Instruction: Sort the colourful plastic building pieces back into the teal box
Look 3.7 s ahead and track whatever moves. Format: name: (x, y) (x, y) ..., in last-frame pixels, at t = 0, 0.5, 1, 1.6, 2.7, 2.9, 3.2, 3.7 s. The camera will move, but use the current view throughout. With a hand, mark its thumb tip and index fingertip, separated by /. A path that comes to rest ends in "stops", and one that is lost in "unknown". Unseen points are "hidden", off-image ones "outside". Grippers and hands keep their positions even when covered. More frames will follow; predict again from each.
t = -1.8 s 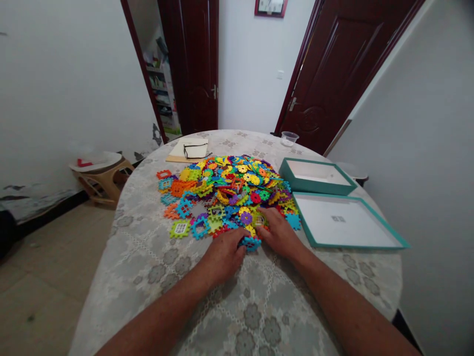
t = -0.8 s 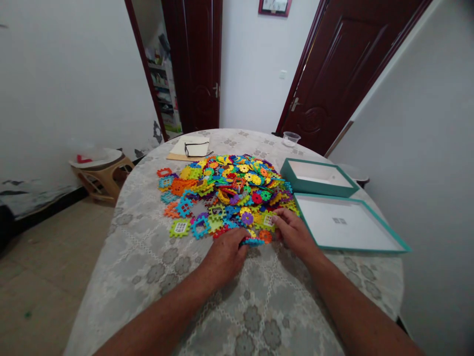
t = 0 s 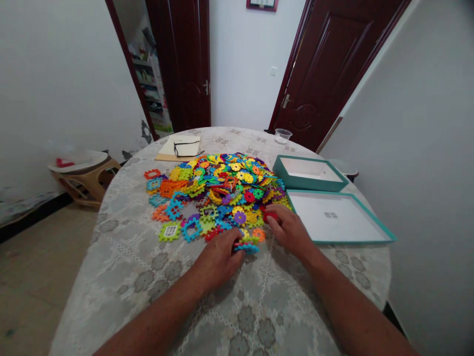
red square piece: (270, 216) (270, 214) (244, 245) hidden hidden hidden hidden hidden
left hand: (240, 251)/(242, 249) (241, 253)/(241, 251) (238, 253)/(243, 242) (239, 252)/(240, 251) (240, 254)/(246, 227) stops
right hand: (269, 218)/(264, 214) (274, 220)/(272, 213) (255, 242)/(248, 245) (276, 225)/(279, 214) (252, 261)/(244, 240) (253, 259)/(242, 235) (252, 257)/(243, 237) (248, 254)/(243, 237)

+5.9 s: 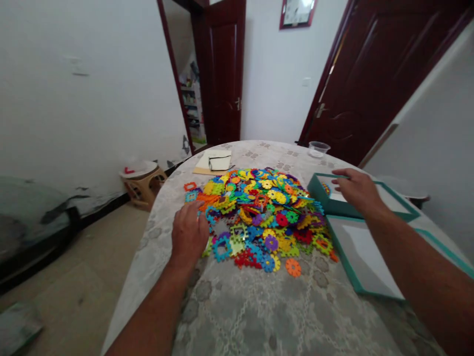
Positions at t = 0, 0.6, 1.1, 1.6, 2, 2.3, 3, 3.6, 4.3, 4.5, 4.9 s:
stack of colourful building pieces: hidden (212, 222) (229, 230) (242, 244) (242, 243) (244, 238) (248, 236) (248, 236) (249, 240) stops
left hand: (201, 215)/(204, 205) (221, 238)/(204, 223) (232, 242)/(224, 232) (242, 245)/(239, 236) (240, 248)/(243, 232) (243, 242)/(244, 227) (248, 236)/(247, 227) (249, 237)/(247, 228) (251, 243)/(251, 237) (250, 244)/(249, 240) (254, 244)/(250, 241)
right hand: (331, 182)/(324, 178) (267, 282)/(255, 270) (253, 283)/(244, 265) (259, 268)/(256, 253) (266, 261)/(265, 249) (272, 257)/(272, 247) (268, 270)/(263, 251) (276, 264)/(269, 264) (274, 269)/(265, 249) (269, 270)/(264, 250) (295, 241)/(287, 238)

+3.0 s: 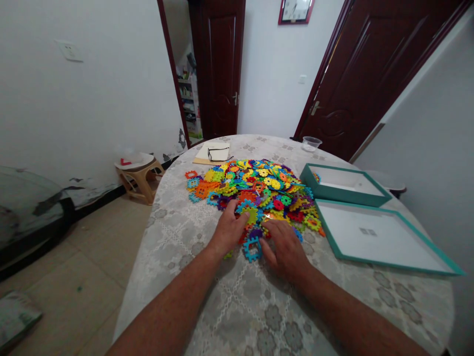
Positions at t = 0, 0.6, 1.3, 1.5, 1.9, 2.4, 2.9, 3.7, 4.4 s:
stack of colourful building pieces: (247, 213) (247, 212) (248, 216) (248, 216) (249, 218) (260, 229) (263, 230) (269, 237) (289, 256)
left hand: (247, 212)/(246, 206) (248, 212)/(247, 206) (250, 218)/(249, 214) (249, 218)/(248, 216) (252, 218)/(249, 217) (263, 224)/(260, 226) (267, 227)/(264, 231) (263, 229)/(268, 223) (280, 264)/(295, 249)
right hand: (264, 239)/(260, 224) (271, 235)/(265, 235) (269, 240)/(262, 224) (264, 241)/(261, 225) (288, 215)/(281, 215) (272, 224)/(272, 236) (268, 229)/(270, 220) (276, 244)/(271, 241) (299, 265)/(285, 249)

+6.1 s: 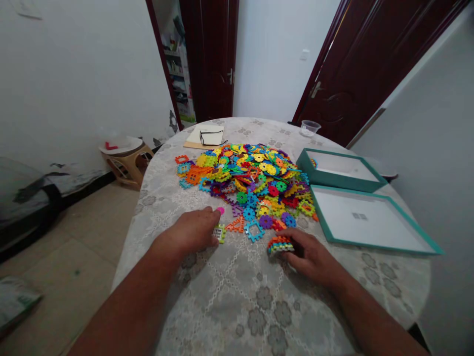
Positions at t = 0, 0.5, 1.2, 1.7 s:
green square piece with label: (218, 233) (266, 230) (279, 233) hidden
left hand: (212, 242)/(217, 226) (263, 234)/(262, 232) (268, 240)/(282, 230) (267, 238)/(281, 219)
right hand: (286, 254)/(276, 238) (287, 260)/(273, 243) (288, 252)/(277, 227) (288, 252)/(277, 230)

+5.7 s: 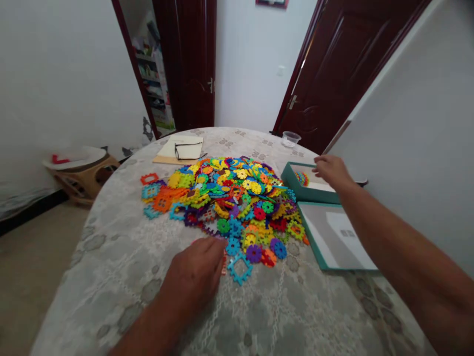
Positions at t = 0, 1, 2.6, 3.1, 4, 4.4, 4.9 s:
bunch of blue square frame pieces: (239, 268) (239, 268) (280, 250) (245, 248) (244, 259) (238, 263) (244, 267)
left hand: (219, 258)/(227, 254) (221, 274)/(224, 267) unknown

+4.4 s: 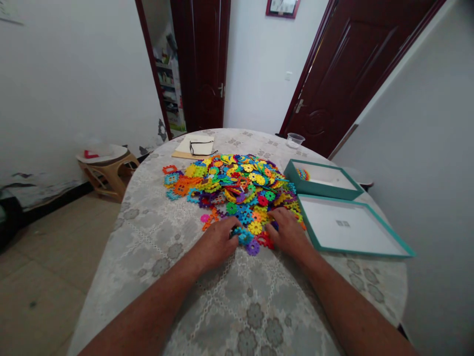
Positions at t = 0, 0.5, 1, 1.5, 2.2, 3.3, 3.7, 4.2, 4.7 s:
bunch of blue square frame pieces: (243, 235) (248, 238) (248, 238) (249, 238) (251, 237) (246, 246) stops
yellow square piece: hidden hidden (260, 217) (257, 217) (257, 227) (256, 235) stops
left hand: (235, 237)/(243, 234) (240, 239)/(249, 237) (241, 240)/(249, 236) (241, 240)/(249, 236) (242, 240)/(250, 234) (241, 247)/(249, 241) (237, 248)/(249, 239) (237, 246)/(246, 240) (240, 243)/(247, 240)
right hand: (269, 223)/(267, 216) (265, 226)/(268, 221) (266, 225)/(269, 222) (267, 227)/(270, 226) (272, 223)/(267, 219) (268, 230)/(256, 227) (264, 239)/(254, 223) (261, 240)/(255, 223) (263, 231)/(258, 230)

